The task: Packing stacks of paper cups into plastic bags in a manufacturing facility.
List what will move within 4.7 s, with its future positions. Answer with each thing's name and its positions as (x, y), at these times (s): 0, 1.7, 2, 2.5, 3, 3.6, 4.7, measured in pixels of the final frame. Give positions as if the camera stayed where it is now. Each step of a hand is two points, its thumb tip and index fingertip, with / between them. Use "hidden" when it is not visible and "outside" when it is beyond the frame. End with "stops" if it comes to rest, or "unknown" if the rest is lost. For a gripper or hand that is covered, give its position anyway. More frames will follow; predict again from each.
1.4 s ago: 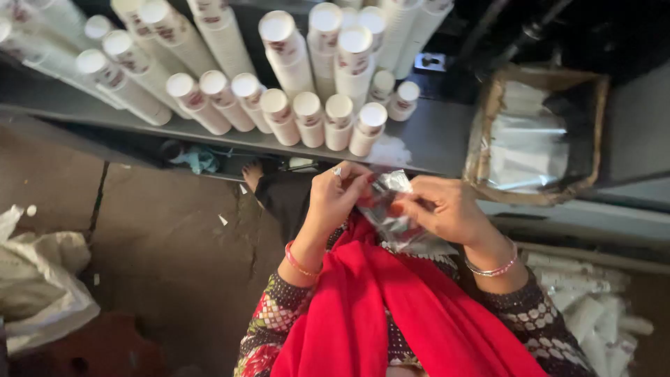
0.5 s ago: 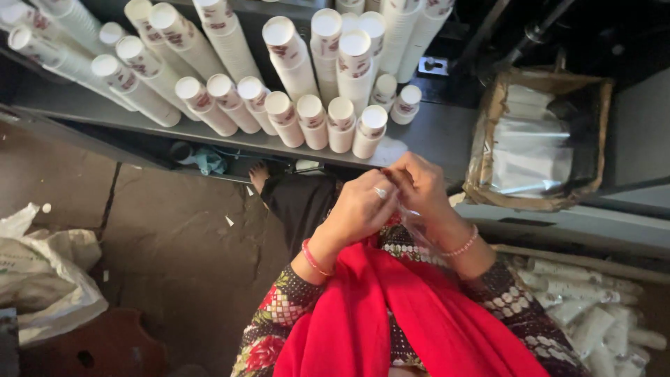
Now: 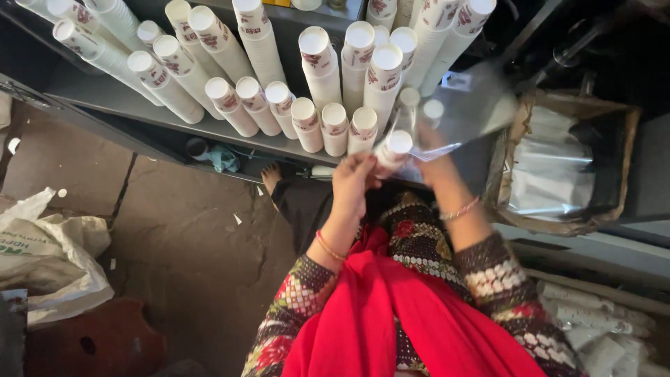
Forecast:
stack of paper cups: hidden hidden hidden hidden (390, 164) (390, 149) (386, 138)
stack of paper cups: hidden hidden hidden hidden (469, 148) (411, 131) (461, 76)
left hand: (372, 158)/(373, 156) (435, 283)/(488, 314) (379, 214)/(407, 210) (366, 155)/(380, 153) (368, 156)/(368, 149) (385, 170)/(374, 160) (378, 157)/(375, 177)

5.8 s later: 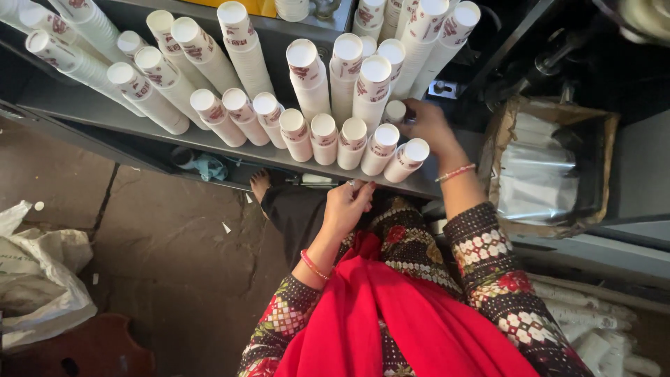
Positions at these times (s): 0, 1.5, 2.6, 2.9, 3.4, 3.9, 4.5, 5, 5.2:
short stack of paper cups: (394, 113) (431, 111) (414, 120) stops
clear plastic bag: hidden hidden hidden hidden hidden (524, 135) (512, 146) (501, 151) (499, 151)
left hand: (374, 184)/(371, 195) (401, 182)/(395, 195) (411, 202)/(402, 217) (403, 204)/(392, 219) (413, 210)/(402, 224) (426, 211)/(415, 224) (473, 196)/(457, 199) (487, 215)/(464, 206) (486, 215)/(467, 208)
right hand: (391, 126)/(398, 102) (420, 123)/(439, 102) (598, 147)/(592, 144) (584, 145)/(581, 138) (510, 160)/(503, 150) (513, 141)/(519, 144) (505, 159)/(509, 155) (502, 159)/(503, 153) (502, 160)/(503, 149)

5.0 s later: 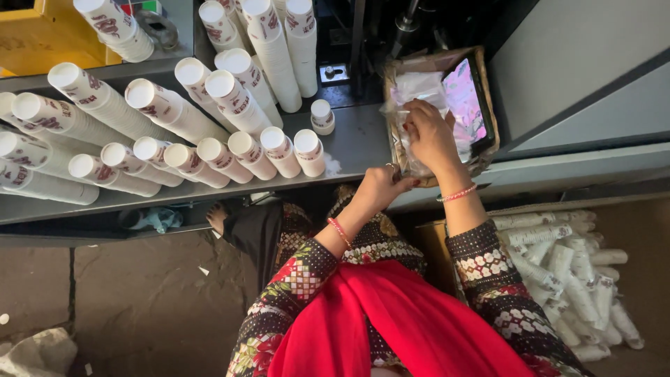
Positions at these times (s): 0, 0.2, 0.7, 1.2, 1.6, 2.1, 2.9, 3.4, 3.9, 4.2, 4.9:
stack of paper cups: (309, 153) (309, 153) (309, 153) (309, 153) (309, 153) (309, 153) (309, 153) (340, 210) (331, 257) (435, 236) hidden
clear plastic bag: (406, 119) (405, 120) (412, 121) (375, 159) (338, 199) (330, 222) (341, 175) (344, 216) (329, 254) (433, 234) hidden
left hand: (417, 182)/(396, 181) (417, 183)/(399, 182) (412, 185)/(394, 185) (356, 203)/(345, 181) (296, 183)/(318, 187) (308, 202)/(312, 189) (300, 178)/(306, 175) (311, 186)/(312, 183) (343, 224)/(342, 208) (325, 212)/(325, 209) (309, 191)/(315, 192)
right hand: (411, 127)/(409, 121) (410, 127)/(407, 117) (419, 114)/(416, 107) (359, 206)/(351, 201) (360, 190)/(362, 192) (323, 199)/(319, 196) (322, 137)/(321, 136) (321, 169)/(320, 167) (329, 202)/(332, 197) (417, 215)/(420, 211) (394, 100)/(387, 96)

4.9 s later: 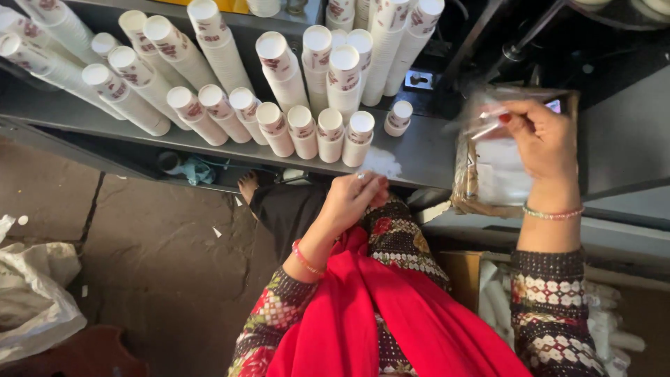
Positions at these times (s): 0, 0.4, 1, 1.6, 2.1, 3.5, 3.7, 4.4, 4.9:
stack of paper cups: (358, 138) (358, 138) (358, 138) (359, 135) (374, 199) hidden hidden hidden hidden
clear plastic bag: (482, 117) (424, 210) (395, 223) (379, 141) (377, 214) hidden hidden hidden hidden
left hand: (381, 180)/(385, 183) (403, 179)/(398, 180) (383, 197)/(385, 208) (346, 141)/(351, 139) (353, 171)/(354, 168) (419, 215)/(421, 217) (434, 223)/(437, 222) (414, 206)/(425, 208) (404, 206)/(410, 213)
right hand: (501, 118)/(496, 112) (465, 199)/(446, 198) (399, 197)/(400, 201) (378, 110)/(380, 109) (371, 158)/(370, 153) (457, 269)/(463, 258) (413, 271)/(416, 270) (500, 136)/(499, 133) (524, 115)/(521, 112)

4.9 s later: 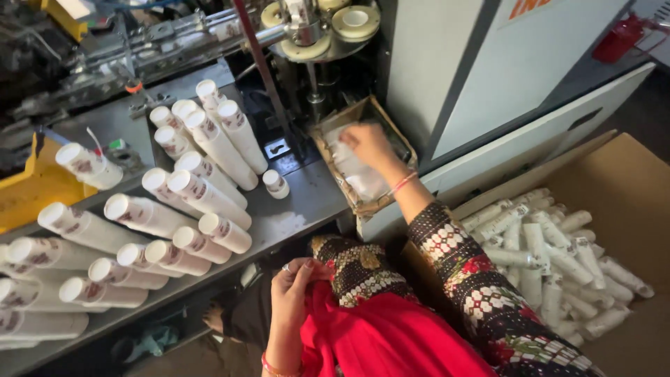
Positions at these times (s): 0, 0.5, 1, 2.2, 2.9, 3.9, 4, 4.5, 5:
clear plastic bag: (354, 159) (316, 255) (309, 273) (281, 299) (295, 278) (298, 288) (298, 289) (304, 277) (311, 278)
stack of paper cups: (207, 199) (207, 199) (207, 199) (258, 220) (259, 215) (237, 241) stops
left hand: (308, 263)/(318, 264) (280, 254)/(292, 239) (283, 266)/(285, 255) (248, 267)/(258, 281) (263, 246)/(272, 262) (278, 257)/(280, 273) (278, 256)/(281, 268) (281, 242)/(287, 257) (288, 244)/(294, 255)
right hand: (345, 140)/(343, 139) (328, 233)/(326, 233) (316, 253)/(315, 255) (252, 237)/(240, 208) (253, 244)/(234, 221) (287, 241)/(281, 215) (288, 244)/(283, 218) (275, 237)/(260, 213) (270, 202)/(268, 181)

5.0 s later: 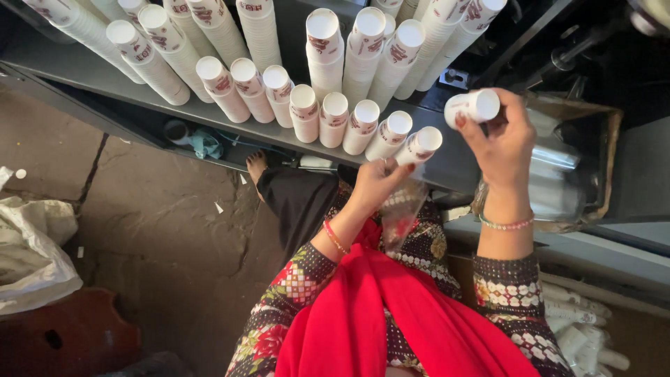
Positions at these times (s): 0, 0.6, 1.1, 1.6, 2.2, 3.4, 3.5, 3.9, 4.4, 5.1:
clear plastic bag: (401, 213) (436, 226) (421, 223) (450, 152) (398, 212) hidden hidden hidden hidden hidden
stack of paper cups: (417, 149) (422, 147) (422, 147) (425, 144) (400, 209) hidden hidden hidden hidden hidden
clear plastic bag: hidden hidden hidden hidden hidden (518, 173) (524, 172) (528, 163) (524, 162) (522, 160)
left hand: (410, 169)/(403, 181) (422, 208)/(441, 189) (409, 202)/(410, 209) (409, 139)/(412, 138) (394, 162)/(396, 155) (407, 198)/(407, 199) (401, 193)/(402, 195) (504, 233)/(567, 233) unknown
right hand: (449, 122)/(467, 100) (435, 210)/(429, 193) (428, 209)/(430, 207) (452, 111)/(453, 110) (417, 158)/(418, 155) (534, 126)/(529, 126) (533, 138)/(528, 134) (543, 137)/(541, 134) (535, 137)/(535, 134) (535, 137)/(536, 134)

